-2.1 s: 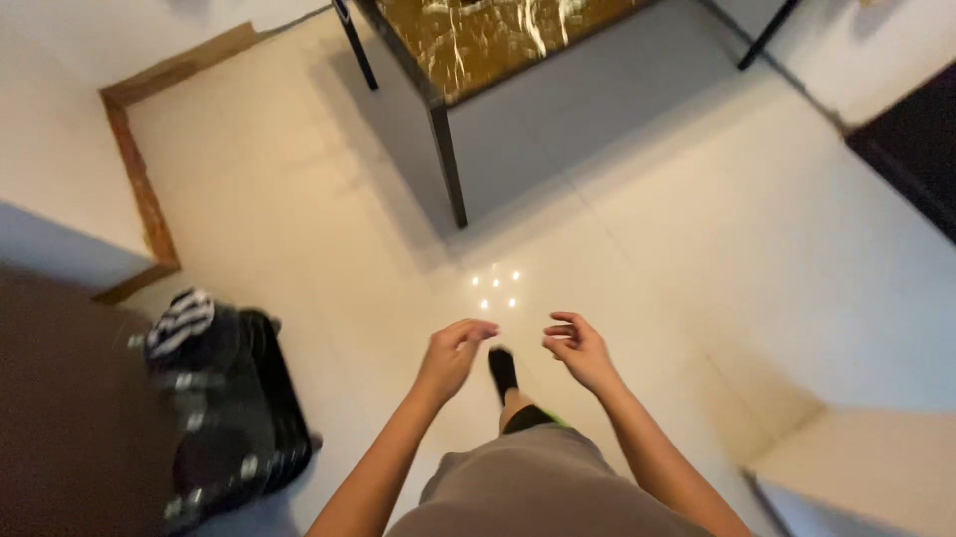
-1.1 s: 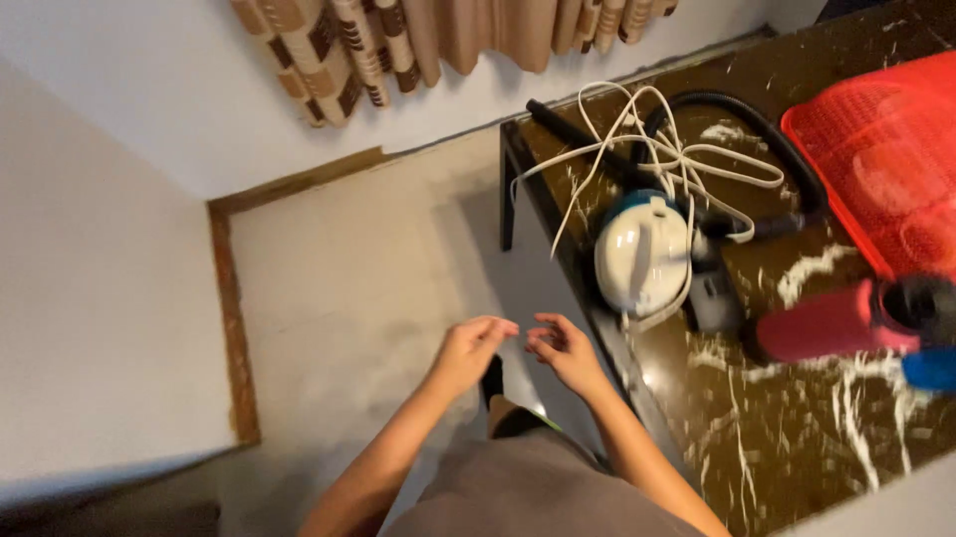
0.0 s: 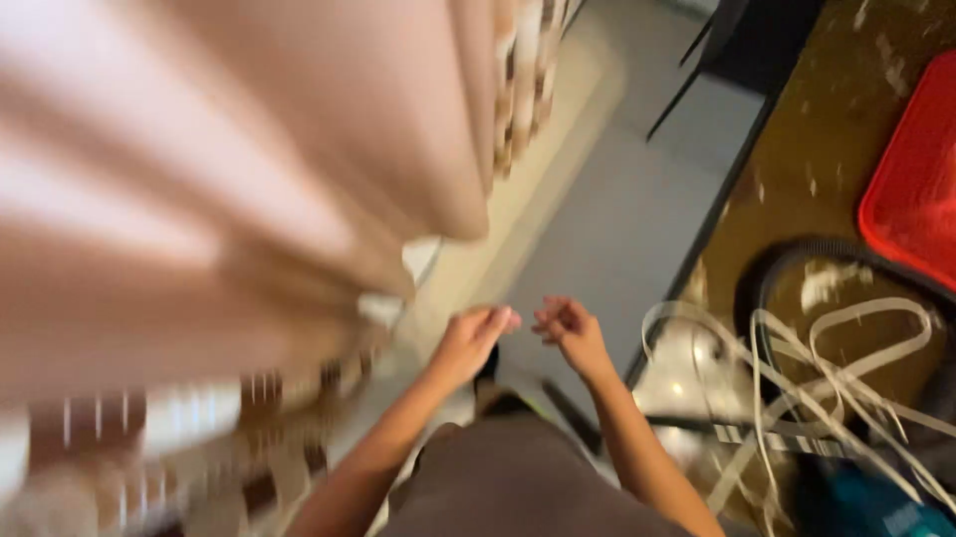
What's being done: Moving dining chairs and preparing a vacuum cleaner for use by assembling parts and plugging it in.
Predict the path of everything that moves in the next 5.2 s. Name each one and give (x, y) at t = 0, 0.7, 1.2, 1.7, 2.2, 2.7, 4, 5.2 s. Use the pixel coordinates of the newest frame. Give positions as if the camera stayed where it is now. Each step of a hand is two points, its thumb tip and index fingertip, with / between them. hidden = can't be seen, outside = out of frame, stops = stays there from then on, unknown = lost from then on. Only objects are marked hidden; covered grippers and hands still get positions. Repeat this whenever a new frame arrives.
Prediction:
dark gray dining chair: (751, 42) (751, 42) (751, 42) outside outside (675, 24) (587, 108) (595, 113)
left hand: (504, 313)/(512, 323) (586, 31)/(598, 47) outside outside outside outside outside outside
right hand: (545, 318)/(545, 301) (605, 94)/(610, 83) outside outside outside outside (604, 6)/(589, 20) (624, 0)/(607, 17)

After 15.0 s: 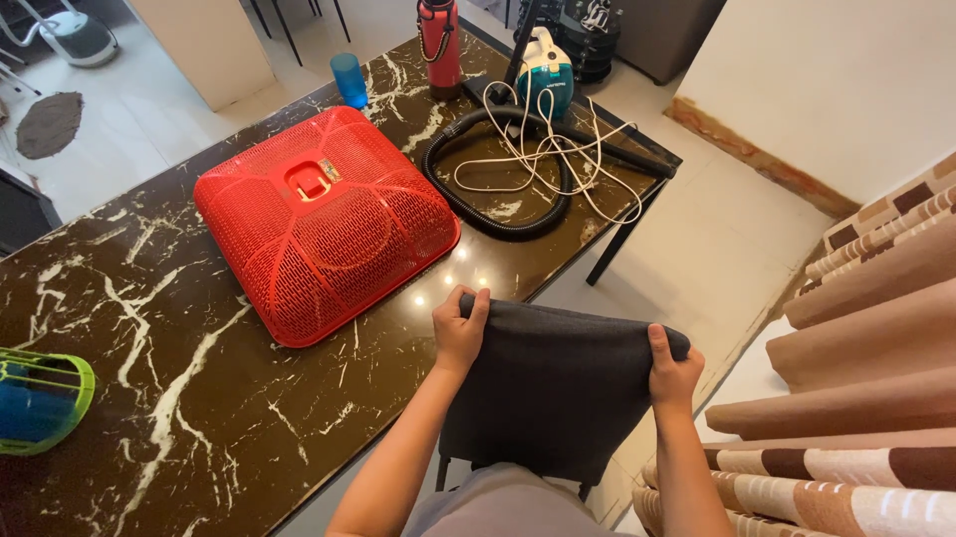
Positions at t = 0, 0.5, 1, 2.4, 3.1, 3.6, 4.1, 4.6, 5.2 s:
dark gray dining chair: (548, 389) (549, 389) (547, 389) (545, 389) (548, 391) (614, 343) (760, 274) (818, 164) (777, 30)
left hand: (486, 290)/(477, 305) (487, 290)/(477, 305) (486, 290)/(478, 305) (484, 287)/(474, 303) (483, 309)/(469, 327) (561, 279)/(541, 292) (713, 206)/(685, 221) (776, 108)/(755, 124) (743, 15)/(724, 42)
right hand: (656, 327)/(649, 343) (657, 327)/(651, 340) (656, 328)/(650, 344) (652, 327)/(647, 345) (653, 338)/(649, 358) (734, 395)/(730, 404) (892, 333)/(876, 346) (950, 191)/(936, 208) outside/(847, 18)

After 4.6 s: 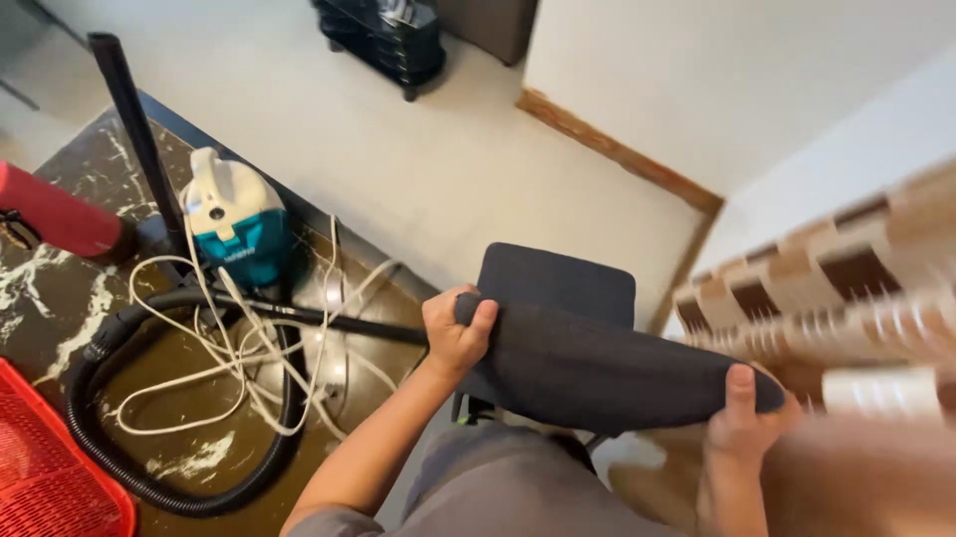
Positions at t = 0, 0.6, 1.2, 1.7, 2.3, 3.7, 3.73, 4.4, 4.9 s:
dark gray dining chair: (575, 351) (521, 131) (386, 17) outside outside outside outside outside outside
left hand: (492, 301)/(478, 310) (447, 124)/(440, 157) (306, 4)/(314, 38) outside outside outside outside outside outside
right hand: (739, 373)/(731, 377) (636, 56)/(626, 76) outside outside outside outside outside outside outside

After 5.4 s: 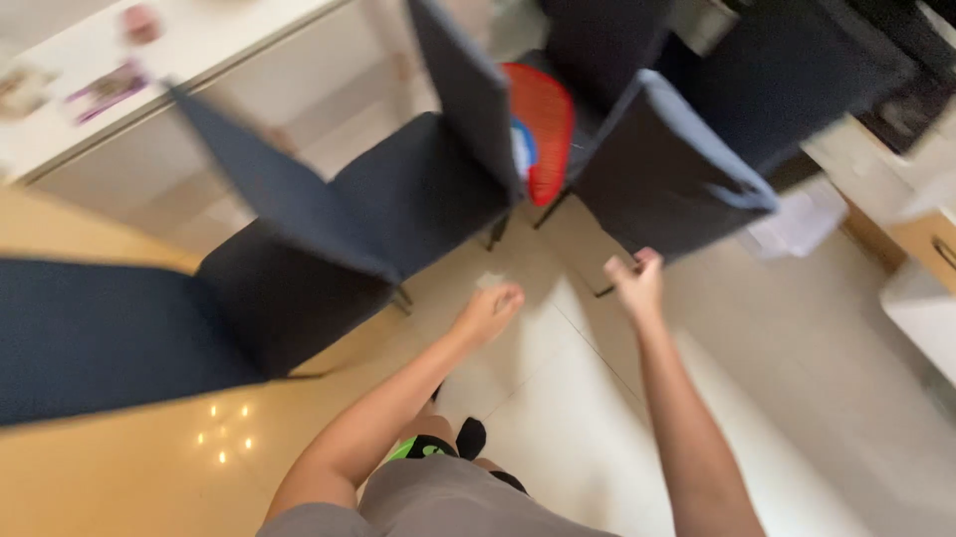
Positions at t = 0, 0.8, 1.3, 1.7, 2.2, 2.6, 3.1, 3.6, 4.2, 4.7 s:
left hand: (521, 299)/(520, 293) (226, 418)/(237, 410) outside outside outside outside outside outside outside outside
right hand: (609, 262)/(640, 253) (272, 370)/(259, 353) (59, 487)/(50, 476) outside outside outside outside outside outside outside

